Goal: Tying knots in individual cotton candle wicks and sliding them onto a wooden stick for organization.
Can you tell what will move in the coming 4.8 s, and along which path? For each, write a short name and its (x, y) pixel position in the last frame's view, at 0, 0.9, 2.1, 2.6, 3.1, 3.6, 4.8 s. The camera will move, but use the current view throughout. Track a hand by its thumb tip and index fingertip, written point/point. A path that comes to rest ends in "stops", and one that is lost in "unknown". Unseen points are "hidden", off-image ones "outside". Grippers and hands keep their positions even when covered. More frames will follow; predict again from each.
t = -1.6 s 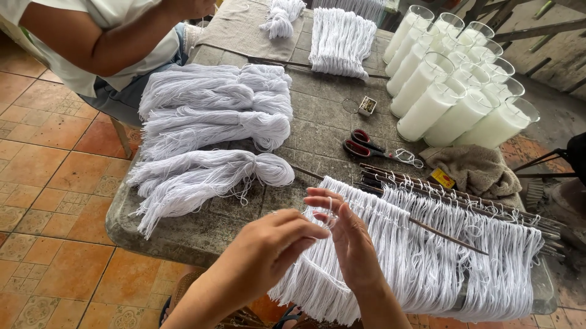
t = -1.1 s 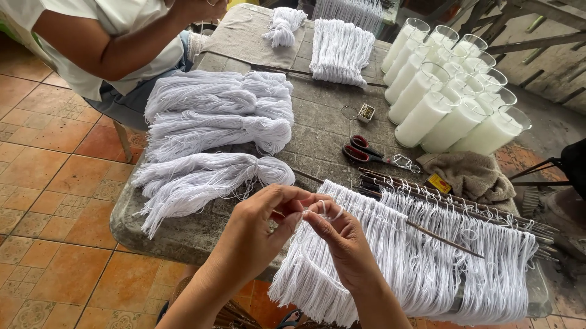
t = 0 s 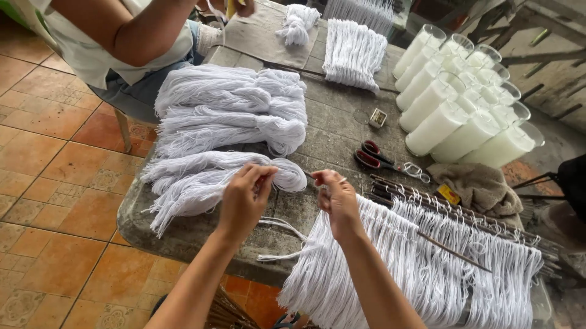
small bunch of white cotton wicks: (322, 194) (308, 173) (313, 176) (376, 214) (392, 217) (318, 238) (321, 251)
left hand: (270, 181)/(276, 176) (270, 172)/(275, 169) (264, 168)/(273, 165) (303, 196)/(333, 185) (251, 228)/(259, 219) (236, 247)/(233, 244) (289, 254)/(286, 264)
right hand: (328, 175)/(317, 178) (293, 174)/(293, 174) (298, 183)/(298, 184) (339, 230)/(350, 220) (375, 207)/(378, 203) (333, 217)/(309, 221) (301, 257)/(299, 258)

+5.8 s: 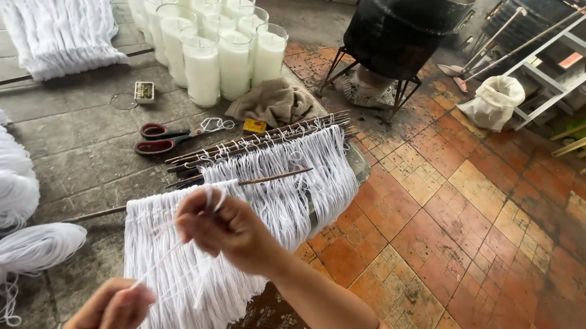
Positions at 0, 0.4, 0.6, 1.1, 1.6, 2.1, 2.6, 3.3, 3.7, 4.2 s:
small bunch of white cotton wicks: (203, 207) (233, 196) (229, 192) (31, 324) outside outside (78, 300) (64, 316) (74, 326) (83, 300)
left hand: (131, 288)/(151, 302) (65, 297)/(76, 299) outside outside outside outside outside outside outside outside
right hand: (184, 225)/(181, 229) (221, 196)/(217, 197) (221, 188)/(215, 192) outside outside outside (58, 323)/(63, 314) outside/(75, 323) (89, 305)/(92, 311) (103, 282)/(111, 287)

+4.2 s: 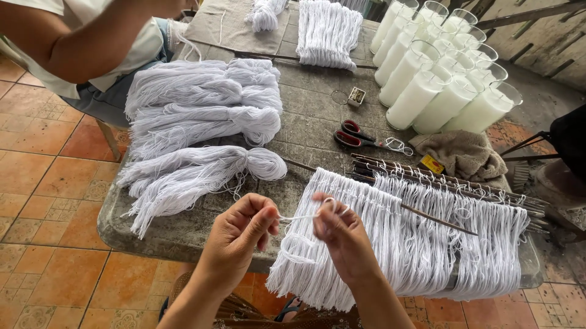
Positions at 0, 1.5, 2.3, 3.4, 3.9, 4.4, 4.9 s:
small bunch of white cotton wicks: (317, 216) (303, 216) (307, 225) (309, 171) (273, 159) (293, 207) (328, 183)
left hand: (269, 211)/(274, 221) (289, 217)/(285, 214) (293, 231)/(304, 224) (240, 170)/(240, 167) (242, 167)/(245, 164) (239, 164)/(244, 159) (294, 206)/(311, 190)
right hand: (321, 212)/(319, 219) (330, 196)/(293, 187) (313, 205)/(290, 195) (312, 158)/(305, 154) (260, 166)/(260, 162) (283, 226)/(287, 222) (311, 196)/(307, 177)

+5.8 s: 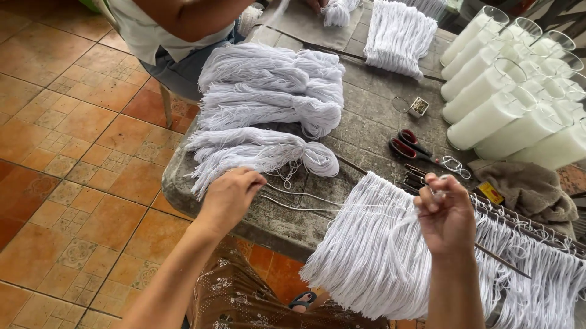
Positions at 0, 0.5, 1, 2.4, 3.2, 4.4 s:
small bunch of white cotton wicks: (425, 201) (334, 205) (440, 196) (395, 221) (394, 219) (388, 215)
left hand: (258, 188)/(260, 185) (275, 201)/(268, 198) (317, 207)/(326, 214) (375, 224)/(384, 212) (379, 224)/(378, 220) (361, 223)/(352, 222)
right hand: (441, 181)/(430, 183) (324, 215)/(314, 190) (416, 177)/(421, 177) (380, 230)/(378, 221) (381, 228)/(381, 228) (368, 227)/(368, 225)

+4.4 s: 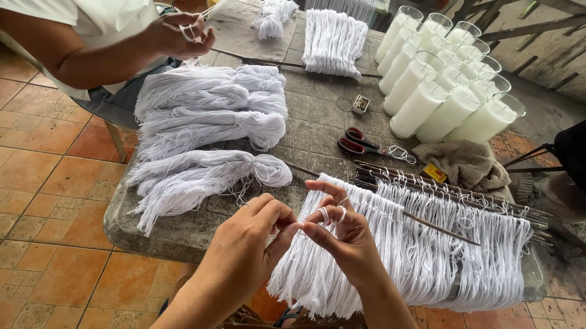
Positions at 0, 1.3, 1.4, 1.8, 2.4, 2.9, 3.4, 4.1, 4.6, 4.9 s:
small bunch of white cotton wicks: (322, 218) (284, 171) (274, 169) (307, 262) (360, 180) (362, 193) (263, 217) (285, 202) (306, 203) (290, 197)
left hand: (299, 230)/(290, 230) (242, 168)/(244, 164) (239, 165)/(243, 160) (235, 170)/(248, 165) (232, 211)/(247, 203) (226, 223)/(225, 219) (224, 220)/(217, 221) (258, 228)/(274, 207) (271, 217)/(268, 215) (269, 231)/(271, 234)
right hand: (304, 233)/(306, 230) (270, 183)/(276, 170) (263, 181)/(268, 172) (281, 255)/(291, 260) (348, 178)/(350, 170) (349, 194)/(356, 179) (250, 229)/(253, 219) (273, 205)/(270, 199) (297, 215)/(307, 216) (272, 213)/(275, 210)

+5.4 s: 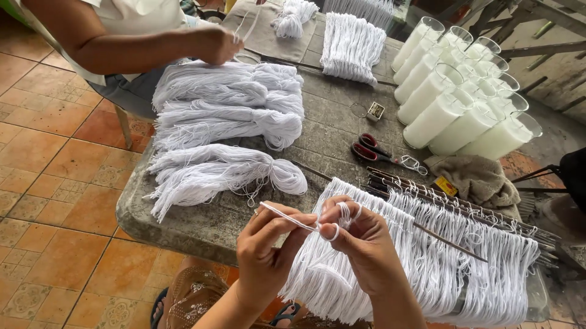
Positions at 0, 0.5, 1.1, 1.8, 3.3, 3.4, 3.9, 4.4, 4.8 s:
small bunch of white cotton wicks: (333, 221) (345, 219) (336, 214) (326, 223) (395, 225) (404, 237) (422, 258) (386, 259) (323, 210)
left hand: (308, 224)/(309, 222) (335, 238)/(324, 233) (322, 222)/(322, 219) (300, 213)/(303, 218) (380, 234)/(377, 231) (383, 242)/(378, 240) (393, 286)/(389, 237) (334, 245)/(326, 261) (280, 181)/(280, 180)
right hand: (322, 229)/(323, 227) (328, 226)/(331, 220) (332, 220)/(326, 224) (321, 226)/(317, 231) (412, 224)/(399, 228) (428, 225)/(421, 228) (438, 252)/(429, 252) (428, 263)/(424, 271) (326, 187)/(328, 202)

